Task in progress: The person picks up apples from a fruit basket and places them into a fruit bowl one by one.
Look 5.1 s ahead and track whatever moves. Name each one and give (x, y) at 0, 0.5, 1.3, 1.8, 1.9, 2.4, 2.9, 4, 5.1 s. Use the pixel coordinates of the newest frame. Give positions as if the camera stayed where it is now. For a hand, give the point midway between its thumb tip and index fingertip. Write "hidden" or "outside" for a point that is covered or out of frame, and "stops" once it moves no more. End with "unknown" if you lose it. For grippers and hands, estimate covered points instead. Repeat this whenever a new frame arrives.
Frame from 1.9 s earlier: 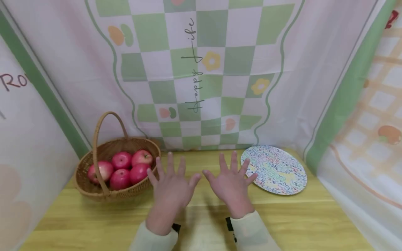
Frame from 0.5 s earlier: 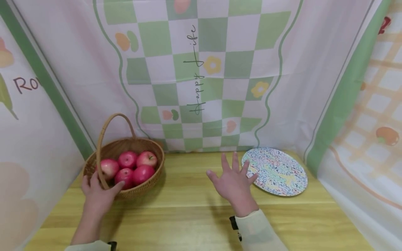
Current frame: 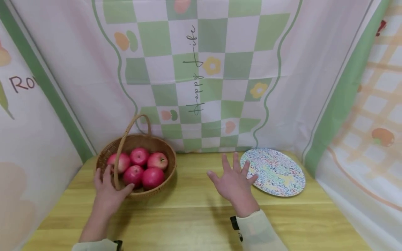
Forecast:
wicker basket with handle: (136, 168) (153, 168) (175, 174) (185, 178) (186, 178) (189, 178) (192, 182) stops
red apple: (158, 161) (158, 161) (158, 161) (200, 180) (201, 180) (203, 185) (204, 193) (204, 202) (210, 188)
left hand: (129, 175) (145, 175) (163, 177) (172, 181) (172, 181) (174, 180) (173, 185) (178, 186) (179, 187)
right hand: (225, 162) (224, 159) (203, 171) (206, 182) (207, 182) (210, 188) (212, 195) (212, 201) (215, 186)

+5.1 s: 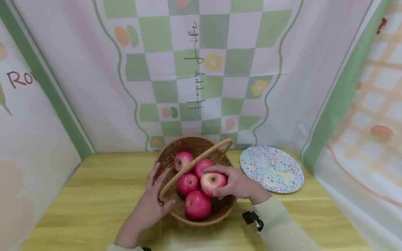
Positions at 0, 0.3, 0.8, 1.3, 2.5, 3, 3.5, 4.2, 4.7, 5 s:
wicker basket with handle: (195, 181) (189, 178) (188, 177) (188, 176) (188, 176) (188, 177) (188, 176) (190, 178) stops
red apple: (214, 183) (220, 177) (258, 144) (273, 151) (258, 150) stops
left hand: (180, 184) (176, 184) (173, 182) stops
right hand: (216, 182) (226, 175) (269, 138) (282, 142) (272, 148) (276, 157) unknown

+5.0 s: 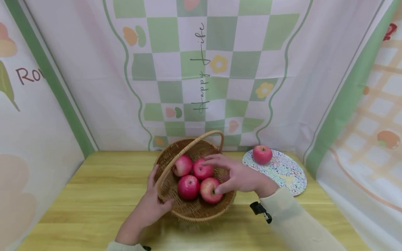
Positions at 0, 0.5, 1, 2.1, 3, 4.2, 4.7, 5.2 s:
red apple: (211, 190) (212, 191) (214, 194) (212, 200) (210, 201) (214, 195) (219, 186) (237, 171)
left hand: (175, 182) (177, 183) (185, 186) (187, 187) (187, 188) (187, 187) (186, 187) (178, 184)
right hand: (216, 178) (216, 188) (219, 194) (217, 207) (217, 204) (219, 198) (225, 185) (249, 169)

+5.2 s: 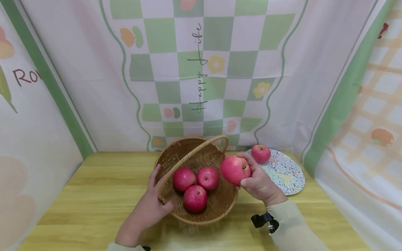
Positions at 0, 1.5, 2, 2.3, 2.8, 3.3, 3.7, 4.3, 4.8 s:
red apple: (236, 170) (276, 167) (270, 170) (266, 169) (262, 169) stops
right hand: (247, 168) (282, 162) (275, 166) (271, 165) (268, 163) (273, 165) (279, 164) (282, 146) (235, 160)

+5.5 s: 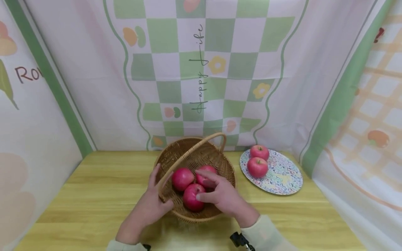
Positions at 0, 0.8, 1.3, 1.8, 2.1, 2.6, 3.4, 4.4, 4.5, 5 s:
red apple: (194, 198) (193, 198) (194, 198) (194, 199) (193, 201) (195, 200) (204, 188) (214, 180) (215, 179) (221, 179)
right hand: (204, 183) (197, 199) (198, 202) (200, 202) (200, 201) (199, 197) (206, 185) (221, 179) (224, 178) (232, 177)

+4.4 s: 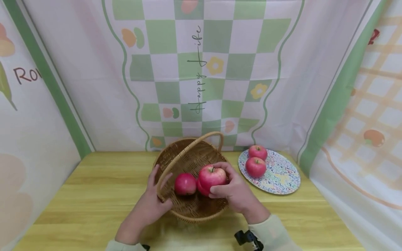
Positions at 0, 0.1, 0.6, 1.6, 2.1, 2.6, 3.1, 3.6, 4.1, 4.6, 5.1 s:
red apple: (212, 179) (213, 178) (220, 178) (280, 159) (295, 164) (284, 163) (282, 160) (277, 154) stops
right hand: (220, 178) (222, 178) (231, 176) (292, 160) (302, 161) (292, 162) (290, 158) (285, 162) unknown

